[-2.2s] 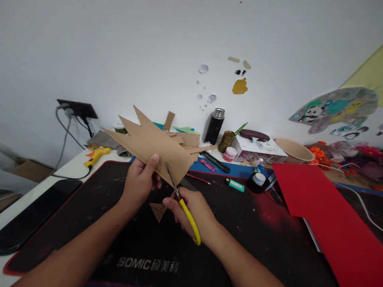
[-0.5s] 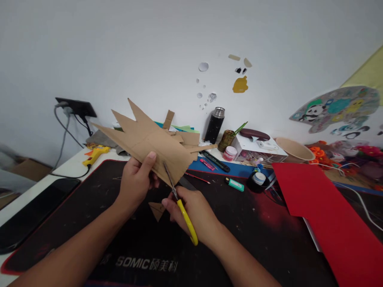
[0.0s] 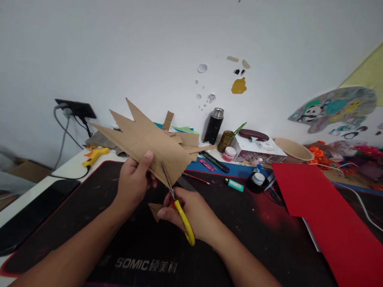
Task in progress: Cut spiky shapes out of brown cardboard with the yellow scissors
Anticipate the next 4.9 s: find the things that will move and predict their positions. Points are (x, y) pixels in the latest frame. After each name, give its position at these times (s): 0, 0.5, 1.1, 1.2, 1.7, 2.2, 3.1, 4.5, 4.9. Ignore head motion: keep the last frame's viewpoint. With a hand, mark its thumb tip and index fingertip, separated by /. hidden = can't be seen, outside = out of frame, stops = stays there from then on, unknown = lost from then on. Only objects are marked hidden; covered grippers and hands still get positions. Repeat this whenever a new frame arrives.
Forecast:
spiky brown cardboard piece: (151, 143) (147, 142) (134, 140) (147, 144) (169, 151) (172, 149) (172, 152) (129, 142) (135, 143)
scissors with yellow and red handles: (175, 199) (173, 196) (184, 187) (190, 183) (198, 181) (201, 179) (201, 178) (173, 201) (173, 201)
left hand: (153, 152)/(150, 163) (148, 146)/(144, 161) (134, 140)/(129, 150) (146, 144)/(140, 154) (172, 158)/(168, 172) (186, 178)/(180, 188) (183, 171)/(171, 190) (126, 138)/(121, 142) (131, 139)/(127, 143)
right hand: (154, 215)/(165, 209) (157, 207)/(162, 204) (166, 191)/(171, 193) (173, 182)/(177, 185) (184, 174)/(185, 182) (189, 172)/(190, 185) (189, 172)/(190, 181) (167, 220)/(157, 206) (165, 219)/(155, 203)

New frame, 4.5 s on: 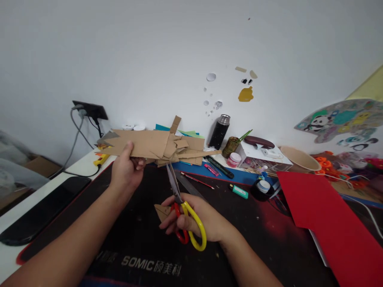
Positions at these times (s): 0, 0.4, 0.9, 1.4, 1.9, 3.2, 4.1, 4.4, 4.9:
spiky brown cardboard piece: (139, 144) (145, 145) (173, 167) (162, 153) (143, 145) (151, 148) (156, 151) (153, 149) (156, 151)
left hand: (137, 141)/(132, 144) (141, 141)/(138, 145) (168, 154)/(175, 157) (154, 148)/(161, 145) (137, 143)/(135, 146) (147, 144)/(143, 150) (153, 147)/(147, 155) (151, 146)/(146, 156) (155, 147)/(150, 157)
right hand: (175, 222)/(163, 208) (174, 220)/(162, 204) (186, 201)/(166, 209) (184, 199)/(163, 202) (167, 205)/(164, 208) (166, 204)/(166, 209) (164, 207)/(164, 210) (166, 204)/(166, 208) (166, 204)/(166, 209)

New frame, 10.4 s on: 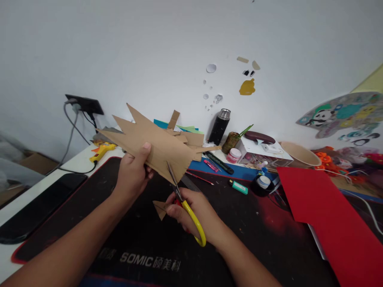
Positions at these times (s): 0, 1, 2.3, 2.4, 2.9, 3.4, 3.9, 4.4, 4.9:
spiky brown cardboard piece: (154, 145) (155, 147) (159, 147) stops
left hand: (153, 142)/(147, 155) (154, 143)/(147, 157) (158, 146)/(151, 162) (158, 146)/(151, 162) (159, 147)/(151, 161) (160, 148)/(154, 163) (160, 149)/(153, 165) stops
right hand: (161, 209)/(167, 208) (164, 203)/(172, 210) (158, 209)/(164, 205) (159, 209)/(164, 204) (159, 213)/(164, 200) (159, 212)/(167, 201) (160, 207)/(173, 209) (168, 200)/(174, 208) (169, 199)/(175, 209)

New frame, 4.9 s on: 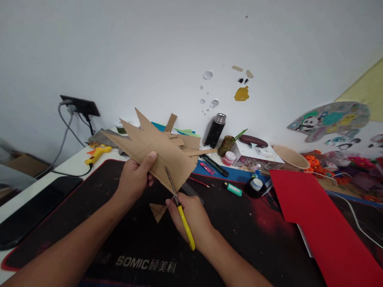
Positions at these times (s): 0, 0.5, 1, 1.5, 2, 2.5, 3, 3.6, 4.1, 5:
spiky brown cardboard piece: (159, 151) (158, 151) (155, 150) (132, 140) (138, 143) (169, 159) (173, 158) (173, 153) (178, 158) (172, 151)
scissors with yellow and red handles: (178, 205) (177, 204) (175, 203) (173, 209) (187, 196) (197, 188) (201, 185) (198, 185) (203, 180) (206, 176)
left hand: (156, 153)/(149, 168) (156, 152)/(149, 169) (151, 149)/(146, 162) (126, 136)/(121, 145) (138, 138)/(129, 151) (164, 153)/(162, 166) (177, 165)/(174, 175) (180, 173)/(176, 177) (177, 169)/(174, 174) (166, 154)/(164, 161)
right hand: (166, 202)/(172, 212) (163, 205)/(167, 211) (161, 206)/(164, 212) (158, 214)/(162, 219) (170, 191)/(173, 198) (184, 179)/(184, 188) (189, 176)/(190, 185) (187, 176)/(186, 185) (192, 173)/(192, 183) (210, 171)/(190, 171)

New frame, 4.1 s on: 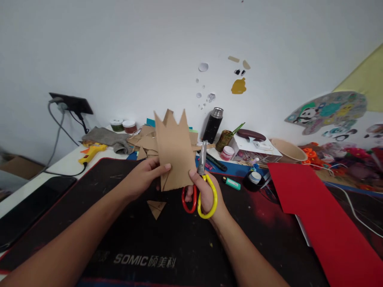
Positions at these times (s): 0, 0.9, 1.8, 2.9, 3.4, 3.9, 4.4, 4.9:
spiky brown cardboard piece: (175, 154) (168, 146) (152, 135) (162, 139) stops
scissors with yellow and red handles: (201, 175) (204, 170) (180, 194) stops
left hand: (174, 165)/(171, 170) (162, 150)/(161, 157) (148, 140)/(144, 150) (154, 149)/(151, 159) stops
right hand: (189, 168)/(190, 179) (208, 165)/(188, 167) (165, 197)/(165, 200) (163, 198)/(165, 201) (162, 198)/(166, 203) (163, 197)/(169, 204) (165, 194)/(174, 207) (168, 193)/(175, 206)

